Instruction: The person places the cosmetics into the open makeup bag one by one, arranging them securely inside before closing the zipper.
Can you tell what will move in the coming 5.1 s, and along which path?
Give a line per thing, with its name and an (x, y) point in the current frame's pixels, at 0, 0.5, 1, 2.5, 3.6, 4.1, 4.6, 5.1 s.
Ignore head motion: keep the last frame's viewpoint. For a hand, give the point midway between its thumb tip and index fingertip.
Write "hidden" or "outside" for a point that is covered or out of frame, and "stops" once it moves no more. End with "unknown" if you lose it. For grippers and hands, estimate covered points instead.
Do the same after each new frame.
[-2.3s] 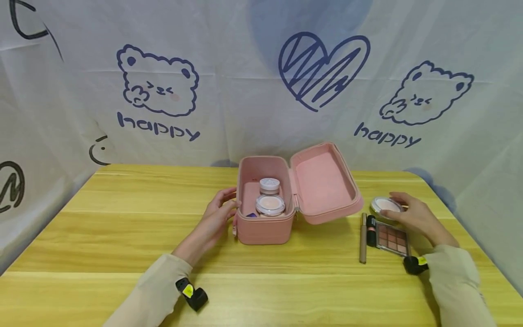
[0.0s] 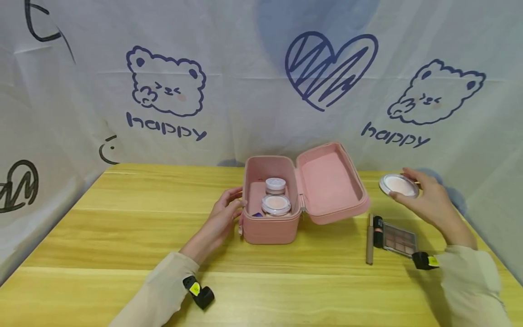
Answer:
round white powder compact: (399, 186) (395, 184) (391, 183) (371, 181) (343, 183) (337, 185) (326, 185) (319, 188)
right hand: (388, 179) (384, 177) (381, 176) (362, 177) (335, 180) (328, 182) (317, 183) (311, 188)

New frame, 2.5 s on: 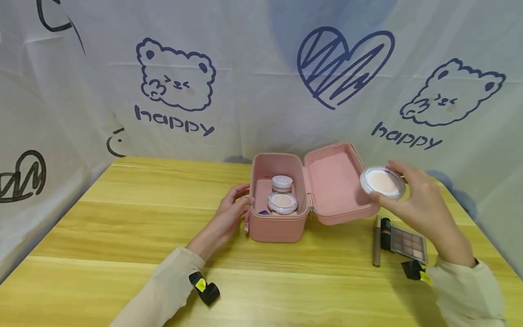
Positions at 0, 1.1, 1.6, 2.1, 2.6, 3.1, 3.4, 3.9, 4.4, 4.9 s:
round white powder compact: (382, 183) (354, 184) (347, 185) (336, 185) (329, 188) (330, 189) (324, 187) (315, 180) (301, 180) (280, 178)
right hand: (372, 178) (345, 180) (338, 182) (327, 183) (320, 188) (320, 188) (314, 186) (305, 179) (293, 179) (273, 177)

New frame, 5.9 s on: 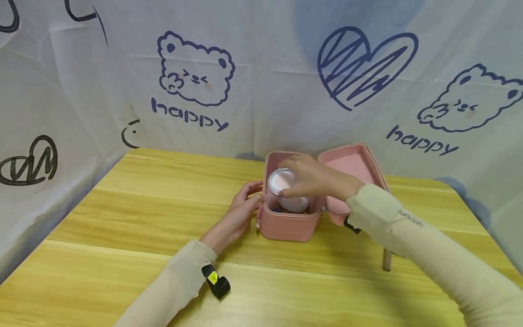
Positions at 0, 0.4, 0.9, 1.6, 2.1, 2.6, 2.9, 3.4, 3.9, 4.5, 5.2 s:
round white powder compact: (282, 182) (280, 184) (282, 185) (280, 194) stops
right hand: (277, 181) (275, 183) (277, 185) (272, 175) (278, 175) (299, 180) (307, 183) (322, 186) (342, 184) (365, 186) (387, 188)

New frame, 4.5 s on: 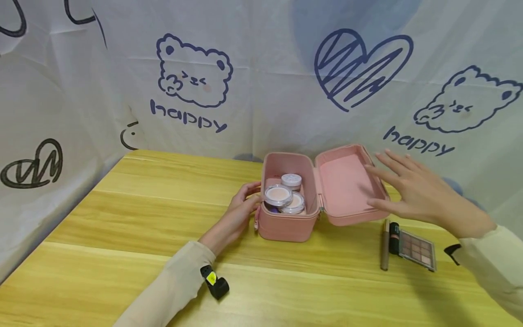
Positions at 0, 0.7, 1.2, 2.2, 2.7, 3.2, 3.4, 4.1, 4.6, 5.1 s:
square eyeshadow palette: (417, 251) (417, 251) (417, 251) (417, 251) (416, 245) (413, 246) (408, 247) (407, 245) (381, 232) (356, 233)
black lipstick tube: (394, 238) (394, 238) (394, 238) (394, 238) (394, 238) (394, 238) (386, 233) (371, 231) hidden hidden
slim brown makeup pencil: (385, 244) (385, 244) (385, 244) (385, 244) (385, 244) (385, 244) (377, 240) (359, 237) (352, 238) (340, 240)
right hand: (362, 186) (383, 188) (397, 201) (409, 226) (407, 236) (398, 241) (394, 243) (394, 239) (365, 226) (344, 223)

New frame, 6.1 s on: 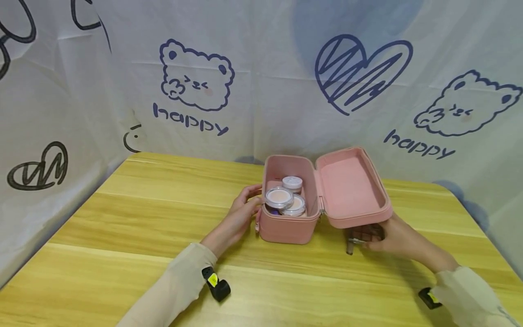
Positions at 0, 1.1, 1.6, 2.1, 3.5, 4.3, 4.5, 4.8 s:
square eyeshadow palette: (365, 233) (404, 201) (408, 197) (414, 189) (406, 187) (383, 182) (379, 179) (375, 177)
right hand: (353, 227) (389, 198) (393, 192) (399, 186) (392, 183) (371, 181) (368, 179) (366, 176)

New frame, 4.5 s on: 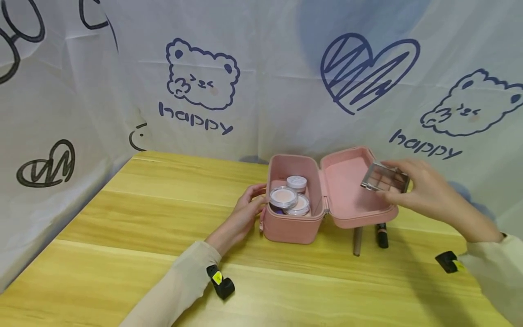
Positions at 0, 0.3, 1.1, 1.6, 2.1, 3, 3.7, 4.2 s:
square eyeshadow palette: (385, 179) (381, 177) (370, 177) (355, 176) (341, 173) (309, 176) (294, 186) (288, 194)
right hand: (374, 179) (371, 176) (361, 175) (344, 178) (329, 174) (302, 175) (287, 186) (282, 192)

